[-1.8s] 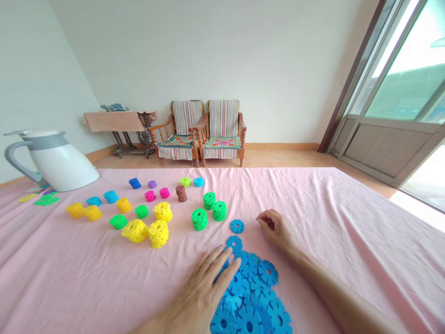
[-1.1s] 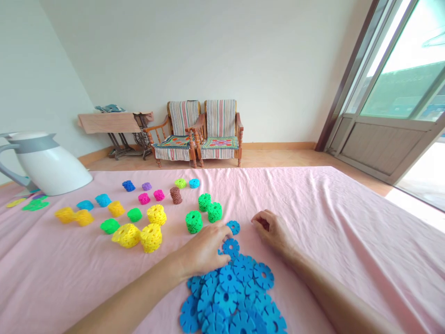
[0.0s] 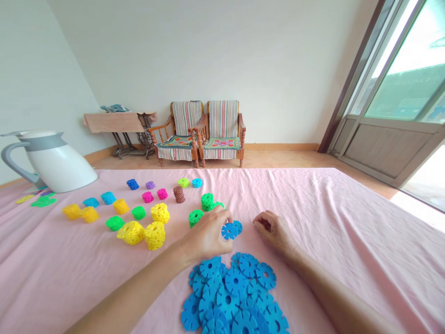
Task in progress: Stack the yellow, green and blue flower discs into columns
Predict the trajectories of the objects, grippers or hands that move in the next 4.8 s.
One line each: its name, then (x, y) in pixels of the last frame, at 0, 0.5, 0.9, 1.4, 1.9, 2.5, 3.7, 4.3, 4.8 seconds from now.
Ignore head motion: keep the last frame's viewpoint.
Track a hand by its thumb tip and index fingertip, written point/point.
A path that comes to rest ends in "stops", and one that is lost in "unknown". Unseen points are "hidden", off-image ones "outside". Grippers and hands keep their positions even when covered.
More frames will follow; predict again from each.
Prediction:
blue flower disc: (229, 231) (239, 226) (237, 227) stops
blue flower disc: (248, 265) (248, 265) (248, 265) (248, 265) (248, 265) (248, 265) (248, 248) (253, 236) (243, 223)
left hand: (227, 241)/(232, 229) (237, 231)/(238, 225) (235, 233)/(236, 226) (235, 233)/(235, 229) (228, 239)/(234, 227) (208, 254)/(208, 264) (206, 256)/(207, 265) stops
right hand: (259, 224)/(255, 228) (258, 223)/(255, 227) (258, 223)/(255, 228) (258, 223)/(254, 228) (258, 227)/(255, 231) (255, 275)/(241, 260) (254, 253)/(239, 241) (254, 243)/(248, 232) (240, 229)/(241, 220)

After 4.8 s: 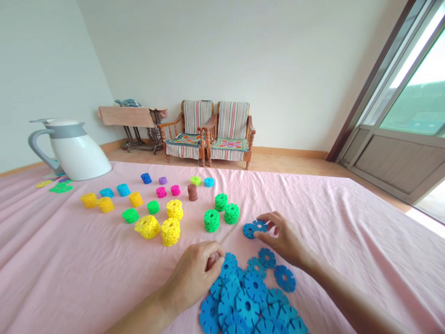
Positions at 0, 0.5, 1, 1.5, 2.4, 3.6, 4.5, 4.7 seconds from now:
blue flower disc: (260, 226) (251, 228) (250, 230) (250, 231) hidden hidden hidden hidden
blue flower disc: (267, 258) (267, 258) (267, 258) (267, 258) (251, 228) (249, 229) (249, 229) hidden
blue flower disc: (256, 269) (256, 269) (256, 269) (256, 269) (256, 269) (256, 269) (258, 240) (252, 224)
right hand: (256, 232)/(256, 223) (249, 233)/(248, 221) (249, 236)/(248, 225) (282, 271)/(270, 254) (254, 233)/(251, 226) (276, 279)/(253, 267) (265, 251)/(254, 241) (252, 229)/(252, 219)

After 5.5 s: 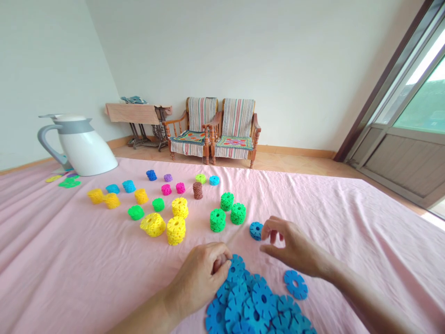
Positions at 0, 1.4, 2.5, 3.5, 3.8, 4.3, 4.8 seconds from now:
blue flower disc: (264, 299) (257, 228) (257, 228) hidden hidden hidden hidden
blue flower disc: (296, 284) (296, 284) (294, 283) (259, 227) stops
left hand: (228, 262)/(232, 267) (228, 263)/(233, 267) (228, 261)/(232, 266) (227, 261)/(232, 267) (227, 263)/(232, 268) (227, 277)/(233, 263) (233, 293)/(242, 264)
right hand: (265, 248)/(264, 245) (258, 235)/(257, 225) (312, 295)/(294, 283) (266, 232)/(263, 223) (264, 233)/(261, 224) (280, 229)/(280, 229) (282, 232)/(281, 234)

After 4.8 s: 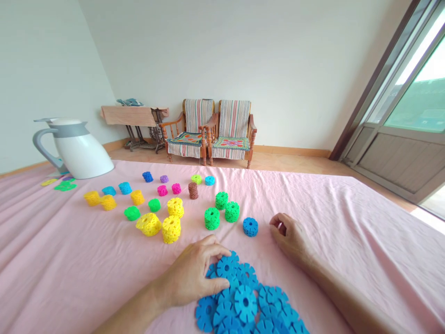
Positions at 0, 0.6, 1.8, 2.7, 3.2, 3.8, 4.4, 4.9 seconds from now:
blue flower disc: (227, 267) (227, 242) (251, 223) (251, 224) (251, 224) hidden hidden hidden
blue flower disc: hidden (218, 280) (218, 280) (218, 277) (237, 235) (251, 223) stops
left hand: (225, 287)/(234, 259) (229, 252)/(233, 238) (257, 228)/(252, 229) (210, 293)/(230, 276) (237, 244)/(244, 232) (251, 228)/(257, 220) (213, 292)/(246, 288) (217, 294)/(238, 295)

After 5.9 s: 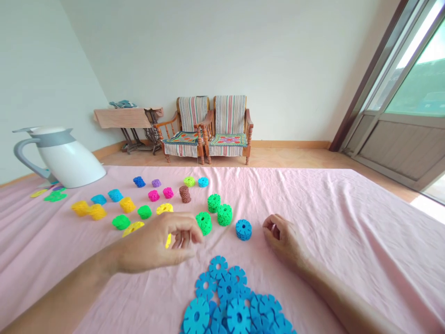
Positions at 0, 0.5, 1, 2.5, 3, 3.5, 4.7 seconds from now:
light blue flower disc: (197, 316) (199, 319) (204, 316) hidden hidden hidden (200, 182)
left hand: (194, 251)/(201, 249) outside/(220, 317) outside/(218, 315) unknown

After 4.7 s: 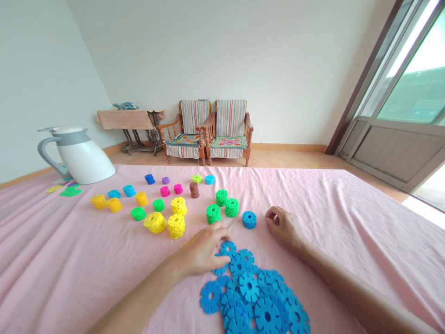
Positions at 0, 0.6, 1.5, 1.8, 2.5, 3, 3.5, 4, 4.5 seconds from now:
blue flower disc: (228, 250) (232, 242) (249, 217) (249, 216) (245, 216) (245, 216) (245, 216) (245, 216) hidden
blue flower disc: (249, 287) (249, 287) (249, 287) (249, 287) (249, 287) (251, 274) (248, 222) (256, 209) (250, 215)
left hand: (225, 261)/(233, 247) (224, 242)/(235, 245) (222, 237)/(230, 228) (220, 235)/(225, 235) (222, 246)/(226, 249) (215, 247)/(228, 251) stops
right hand: (270, 219)/(268, 221) (242, 233)/(241, 236) (246, 225)/(247, 216) (248, 221)/(250, 213) (255, 245)/(249, 245) (254, 281)/(227, 268) (250, 237)/(247, 227) (254, 213)/(257, 206) (248, 222)/(251, 206)

